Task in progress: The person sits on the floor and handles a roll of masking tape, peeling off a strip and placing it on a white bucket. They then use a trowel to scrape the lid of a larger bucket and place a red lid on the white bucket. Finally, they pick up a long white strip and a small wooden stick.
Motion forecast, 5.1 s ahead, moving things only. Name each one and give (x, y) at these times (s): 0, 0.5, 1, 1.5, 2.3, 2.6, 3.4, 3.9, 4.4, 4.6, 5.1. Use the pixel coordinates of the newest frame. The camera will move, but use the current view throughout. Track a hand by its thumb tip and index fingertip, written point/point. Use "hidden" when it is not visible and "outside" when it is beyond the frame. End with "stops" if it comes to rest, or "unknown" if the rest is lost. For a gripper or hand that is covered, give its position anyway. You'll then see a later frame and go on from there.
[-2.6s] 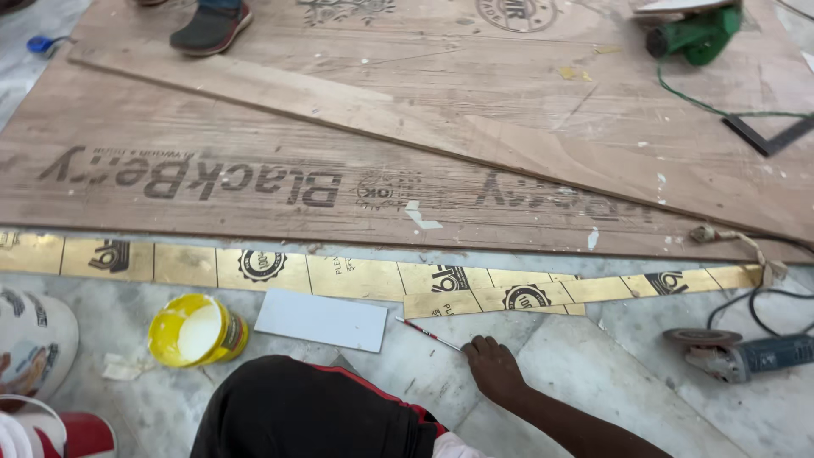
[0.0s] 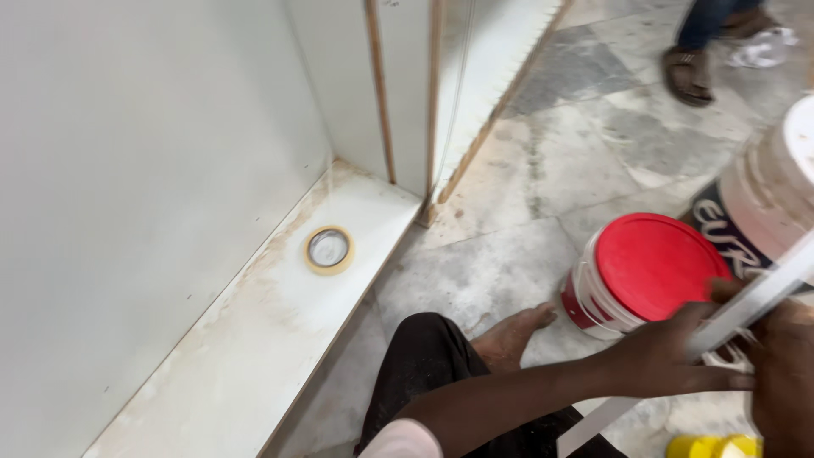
long white edge-banding strip: (744, 309) (684, 248) (675, 218) (654, 222) (581, 280) stops
left hand: (744, 379)/(719, 323) (623, 349)/(623, 329) (588, 334)/(592, 322) (523, 347)/(530, 339) (561, 292)/(547, 292) (538, 297)/(523, 298) (681, 385)/(693, 378) outside outside outside outside
right hand: (806, 319)/(750, 296) (681, 293)/(618, 278) (661, 311)/(613, 298) (767, 324)/(731, 341) outside outside outside outside outside outside outside

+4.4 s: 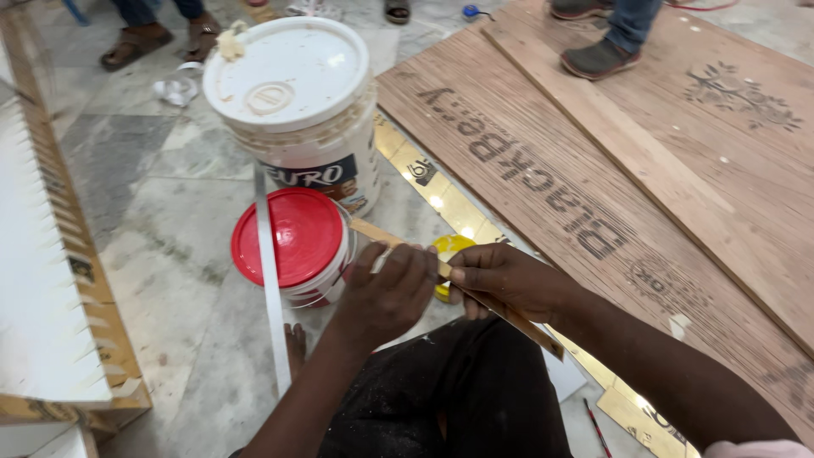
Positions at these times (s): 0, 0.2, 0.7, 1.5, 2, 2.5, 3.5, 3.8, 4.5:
short gold-and-white laminate strip: (452, 274) (445, 270) (443, 274) (374, 292) (363, 278) (365, 278) (410, 279) (403, 298) (405, 300)
left hand: (426, 273)/(427, 250) (426, 266)/(425, 240) (426, 263)/(423, 237) (362, 280)/(357, 266) (349, 284)/(349, 265) (358, 285)/(354, 273) (358, 296)/(355, 298) (378, 324)/(373, 317) (371, 305)/(365, 307)
right hand: (453, 270)/(450, 287) (450, 265)/(451, 284) (449, 267)/(441, 280) (379, 285)/(372, 293) (372, 294)/(378, 272) (373, 286)/(378, 269) (391, 292)/(380, 288) (390, 308)/(387, 302) (385, 296)/(389, 297)

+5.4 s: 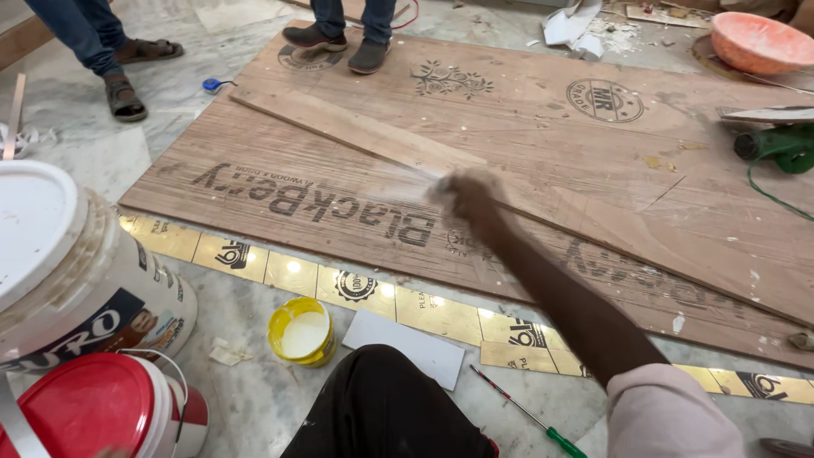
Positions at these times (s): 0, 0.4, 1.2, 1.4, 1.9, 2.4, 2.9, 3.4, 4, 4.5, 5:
long white edge-banding strip: (18, 426) (18, 426) (18, 426) (18, 426) (18, 426) (18, 426) (18, 426) (18, 426) outside outside outside
short gold-and-white laminate strip: (430, 188) (486, 249) outside outside outside outside outside (215, 445) outside outside outside
left hand: (239, 428)/(219, 401) (207, 443)/(194, 416) outside outside outside outside outside outside outside outside outside
right hand: (451, 202)/(435, 194) (495, 208)/(480, 206) outside/(236, 449) outside outside outside outside outside outside outside outside

